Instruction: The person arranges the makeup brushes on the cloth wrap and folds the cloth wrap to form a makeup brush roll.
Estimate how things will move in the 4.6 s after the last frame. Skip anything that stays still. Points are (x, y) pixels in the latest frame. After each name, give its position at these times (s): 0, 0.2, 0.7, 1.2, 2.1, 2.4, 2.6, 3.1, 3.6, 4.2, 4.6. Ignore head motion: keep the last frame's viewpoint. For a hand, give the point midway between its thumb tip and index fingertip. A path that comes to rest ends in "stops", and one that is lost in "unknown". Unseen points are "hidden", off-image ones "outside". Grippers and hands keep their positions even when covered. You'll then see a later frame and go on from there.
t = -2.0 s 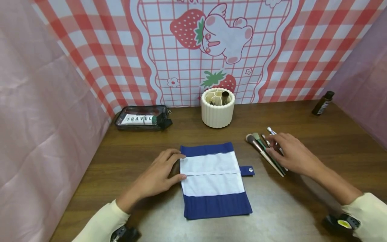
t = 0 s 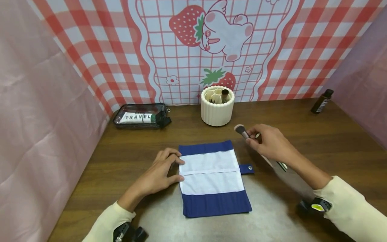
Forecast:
large cream-handled powder brush: (254, 145) (248, 142) (228, 135) (208, 138) (189, 145) (189, 152) (189, 158) (189, 169) (190, 179) stops
right hand: (247, 139) (242, 133) (224, 124) (206, 127) (190, 133) (188, 137) (188, 141) (187, 154) (189, 164) (225, 133) (257, 131)

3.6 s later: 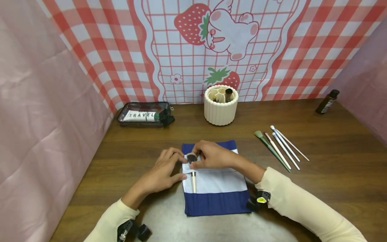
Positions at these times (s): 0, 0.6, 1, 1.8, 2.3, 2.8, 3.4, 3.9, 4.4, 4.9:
green makeup brush: (272, 151) (272, 151) (272, 151) (268, 147) (256, 134) (235, 129) (213, 136) (204, 139) (202, 147) (201, 155)
right hand: (192, 163) (228, 132) (261, 131) (261, 136) (252, 119) (236, 114) (215, 119) (205, 124) (202, 131) (201, 136)

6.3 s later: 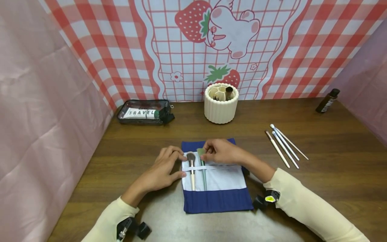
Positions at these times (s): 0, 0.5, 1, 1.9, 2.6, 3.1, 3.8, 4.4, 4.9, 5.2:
small white brush with brown bristles: (278, 150) (278, 150) (278, 150) (278, 150) (272, 142) (258, 132) (232, 135) (218, 146) (215, 157) (215, 166)
right hand: (203, 156) (204, 157) (229, 135) (271, 136) (264, 131) (249, 116) (234, 118) (219, 130) (214, 139) (212, 148)

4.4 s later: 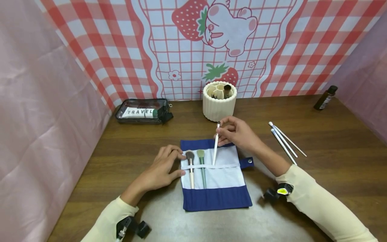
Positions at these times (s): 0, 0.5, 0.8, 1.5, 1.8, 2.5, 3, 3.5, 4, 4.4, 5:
small white brush with brown bristles: (216, 144) (213, 156) (214, 164) (215, 173) stops
slim pale blue brush: (284, 147) (284, 147) (284, 147) (284, 147) (284, 147) (284, 147) (284, 148) (267, 133) (247, 126) (234, 131) (222, 140)
right hand: (217, 128) (212, 137) (210, 146) (215, 158) (225, 144) (276, 131) (273, 135) (259, 123) (242, 112) (233, 115) (221, 125)

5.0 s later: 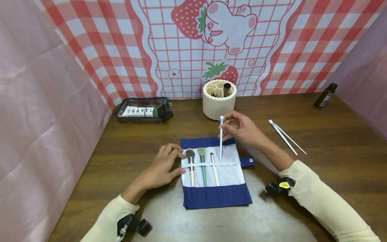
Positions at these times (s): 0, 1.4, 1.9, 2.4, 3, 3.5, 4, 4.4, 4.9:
slim pale blue brush: (221, 138) (223, 169) stops
slim lavender brush with white bristles: (283, 137) (283, 137) (283, 137) (283, 137) (282, 139) (278, 133) (259, 126) (247, 129) (232, 135)
right hand: (221, 124) (221, 156) (230, 140) (272, 123) (274, 131) (271, 125) (253, 114) (244, 116) (232, 122)

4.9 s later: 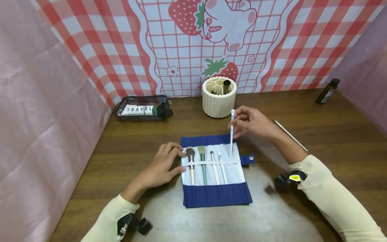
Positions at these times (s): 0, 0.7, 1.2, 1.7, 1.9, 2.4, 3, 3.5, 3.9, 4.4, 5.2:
slim lavender brush with white bristles: (232, 133) (227, 146) (228, 159) (228, 168) stops
thin pale pink brush: (290, 135) (290, 135) (290, 135) (290, 135) (290, 135) (290, 135) (291, 135) (278, 125) (260, 123) (240, 129) (233, 146)
right hand: (232, 120) (225, 132) (225, 143) (225, 150) (227, 146) (271, 119) (282, 127) (271, 113) (253, 107) (241, 111) (231, 127)

